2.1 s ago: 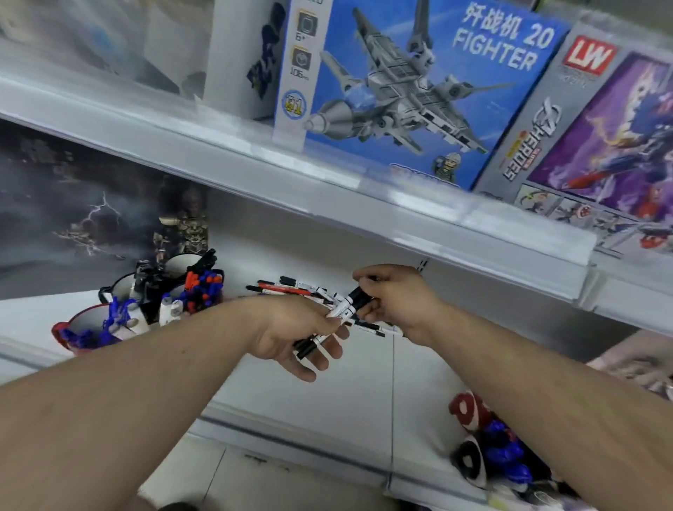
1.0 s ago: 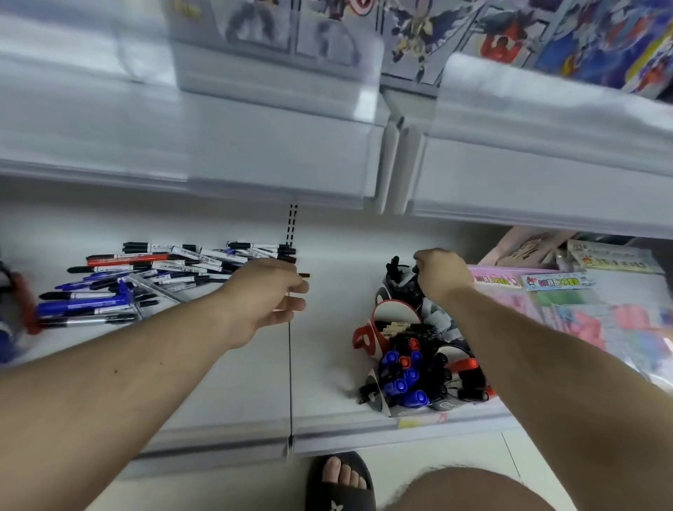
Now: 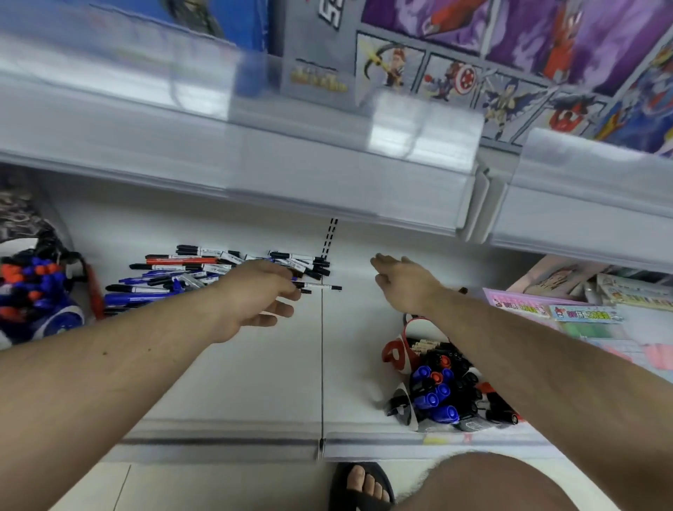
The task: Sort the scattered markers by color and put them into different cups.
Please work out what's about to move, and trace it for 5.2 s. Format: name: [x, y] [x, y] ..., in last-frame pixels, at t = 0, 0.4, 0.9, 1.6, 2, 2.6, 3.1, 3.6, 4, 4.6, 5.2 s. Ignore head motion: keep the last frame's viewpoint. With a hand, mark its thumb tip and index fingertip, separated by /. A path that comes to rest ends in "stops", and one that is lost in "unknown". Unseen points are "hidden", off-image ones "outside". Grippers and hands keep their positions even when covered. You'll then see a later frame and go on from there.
bunch of black, white and clear pens: hidden hidden hidden [216, 318] [235, 340] [264, 344] [225, 342] [191, 327] [190, 331] [162, 299] [204, 290]
blue ballpoint pen: hidden hidden hidden hidden hidden hidden [219, 326] [187, 303] [193, 286] [147, 260] [179, 253]
left hand: [294, 288]/[297, 277] [163, 303]/[172, 287] [111, 299]/[118, 276] [115, 320]/[124, 302] [124, 320]/[128, 314] [136, 316]/[146, 311] [171, 303]/[169, 307] [213, 282]/[216, 338] [216, 352]/[223, 341] [199, 307]/[198, 302] [242, 297]/[236, 279]
right hand: [382, 274]/[375, 254] [299, 297]/[305, 280] [189, 304]/[232, 249] [206, 344]/[235, 317] [227, 359]/[241, 330] [240, 338]/[256, 325] [205, 327]/[212, 317] [184, 294]/[176, 298] [196, 263]/[188, 283] [250, 297]/[238, 298] [258, 322]/[210, 324]

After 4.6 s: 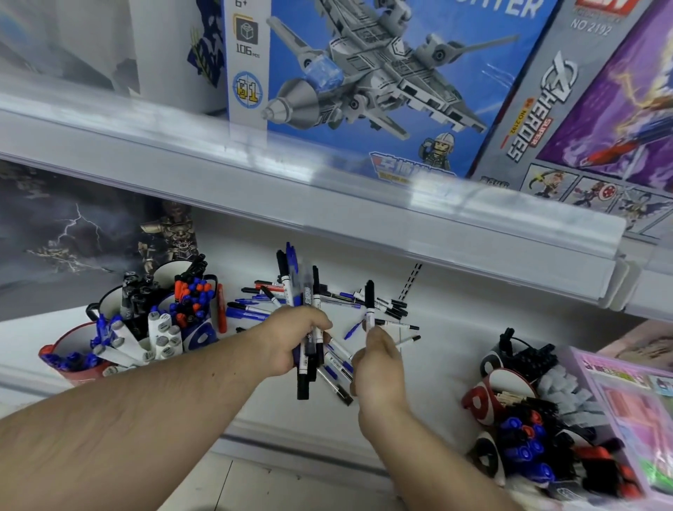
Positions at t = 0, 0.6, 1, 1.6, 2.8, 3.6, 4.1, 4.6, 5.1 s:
bunch of black, white and clear pens: [303, 321] [343, 319] [350, 329] [336, 372] [297, 385] outside outside outside [33, 318]
blue ballpoint pen: [296, 290] [330, 288] [339, 296] hidden [348, 323] [193, 286] [88, 305] hidden hidden
left hand: [330, 332]/[329, 328] [375, 328]/[369, 312] [382, 359]/[382, 343] [353, 410]/[351, 381] [322, 411]/[331, 368] [19, 331]/[36, 320] outside [0, 314]/[12, 296] [60, 332]/[92, 307]
right hand: [368, 328]/[356, 328] [380, 350]/[345, 347] [368, 362]/[332, 361] [352, 303]/[342, 279] [385, 280]/[390, 274] [237, 279]/[238, 272] [101, 281]/[101, 276] [95, 319]/[89, 330] [103, 250]/[98, 265]

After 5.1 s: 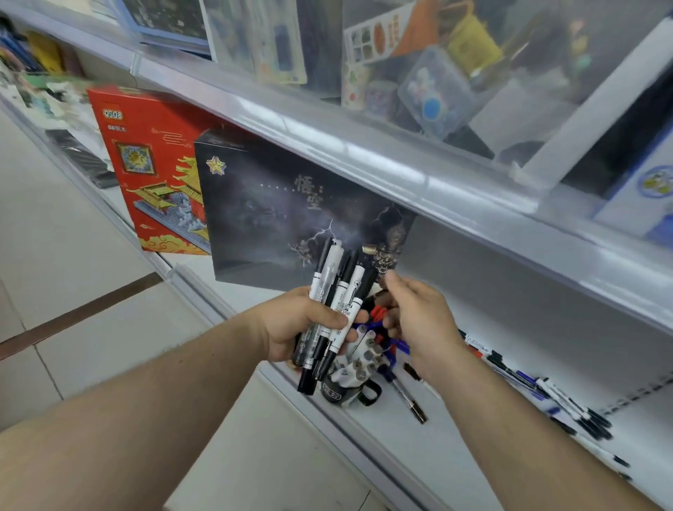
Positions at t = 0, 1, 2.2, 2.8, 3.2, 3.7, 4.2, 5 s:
bunch of black, white and clear pens: [332, 311] [536, 450] outside outside outside outside outside outside
pair of slim black-capped white markers: hidden [628, 423] outside outside hidden hidden hidden hidden
left hand: [348, 330]/[367, 316] [575, 481]/[604, 487] outside outside outside outside outside outside
right hand: [386, 272]/[376, 283] [638, 376]/[645, 393] outside outside outside outside outside outside

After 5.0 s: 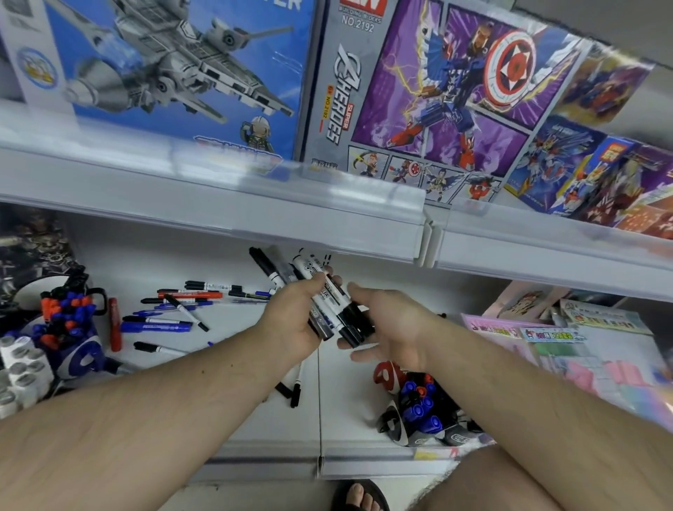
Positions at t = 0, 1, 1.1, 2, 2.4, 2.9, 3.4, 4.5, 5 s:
bunch of black, white and clear pens: [310, 300] [340, 340] [340, 339] [334, 343] [338, 340] [321, 351] [318, 340] [326, 342] [327, 341]
pair of thick white markers with black caps: [334, 303] [501, 384] [502, 386] hidden hidden hidden hidden hidden hidden
pair of slim black-capped white markers: hidden hidden hidden hidden [352, 360] [329, 385] [378, 383] [381, 332] [393, 323]
left hand: [328, 276]/[341, 275] [366, 328]/[368, 322] [366, 328]/[368, 321] [360, 332]/[364, 324] [367, 337]/[376, 324] [355, 360]/[371, 353] [340, 353]/[327, 346] [364, 342]/[360, 346] [360, 331]/[357, 337]
right hand: [343, 290]/[336, 309] [535, 370]/[523, 369] [535, 374]/[525, 379] [463, 412]/[470, 371] [460, 340]/[446, 334] [331, 333]/[335, 334] [383, 301]/[376, 289] [414, 298]/[403, 281] [428, 302]/[421, 304]

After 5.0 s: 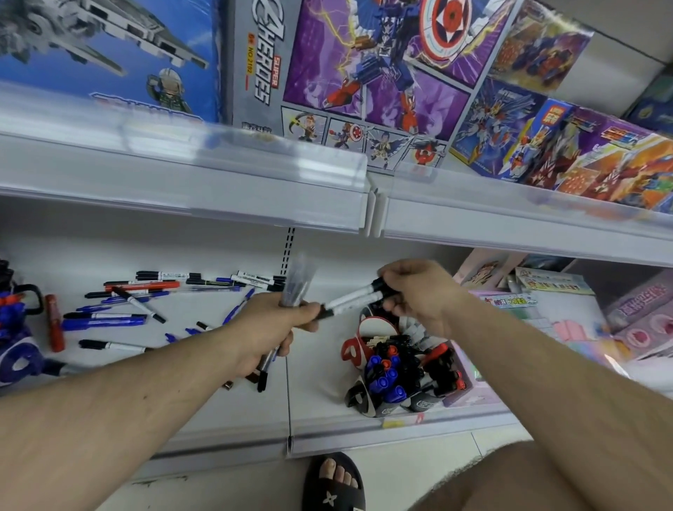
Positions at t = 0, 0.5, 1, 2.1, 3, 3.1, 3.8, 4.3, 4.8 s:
bunch of black, white and clear pens: [284, 321] [291, 315] [286, 303] [369, 312] [454, 305] [450, 307] hidden hidden hidden
pair of slim black-capped white markers: [352, 299] [396, 283] [375, 293] hidden hidden hidden hidden hidden hidden
left hand: [317, 309]/[315, 315] [318, 301]/[306, 310] [310, 300]/[298, 308] [368, 336]/[359, 337] [348, 316]/[350, 312] [348, 317]/[349, 314] [340, 324]/[343, 320] [337, 323]/[338, 316] [232, 328]/[237, 317]
right hand: [386, 276]/[379, 278] [412, 270]/[405, 270] [372, 299]/[380, 291] [388, 295]/[378, 285] [474, 291]/[465, 285] [468, 294]/[459, 289] [419, 313]/[428, 299] [384, 309]/[402, 289] [283, 323]/[294, 300]

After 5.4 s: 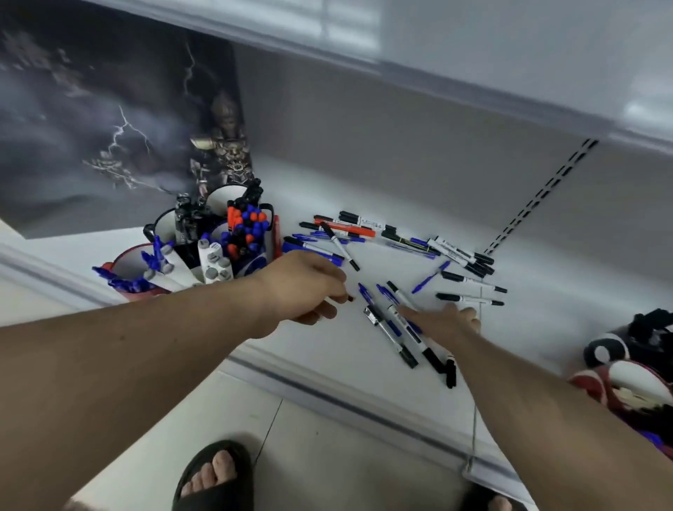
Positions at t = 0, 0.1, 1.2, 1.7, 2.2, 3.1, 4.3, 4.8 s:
bunch of blue pens and black markers: [410, 332] [410, 332] [390, 316] [403, 291] [378, 290] [359, 268] [153, 237] [116, 251]
thick gray marker with black cap: [390, 337] [390, 337] [393, 339] [381, 327] [388, 427] [391, 413] [249, 235] [180, 194]
left hand: [340, 289]/[347, 282] [342, 286]/[349, 279] [342, 290]/[334, 297] [384, 256]/[400, 337] [388, 253]/[378, 318] [366, 230]/[389, 265] [107, 170]/[120, 204] [44, 183]/[52, 207]
right hand: [395, 306]/[450, 308] [374, 307]/[428, 302] [362, 312]/[354, 292] [372, 261]/[371, 271] [330, 369]/[314, 362] [333, 384]/[299, 382] [278, 198]/[275, 198] [200, 159]/[200, 139]

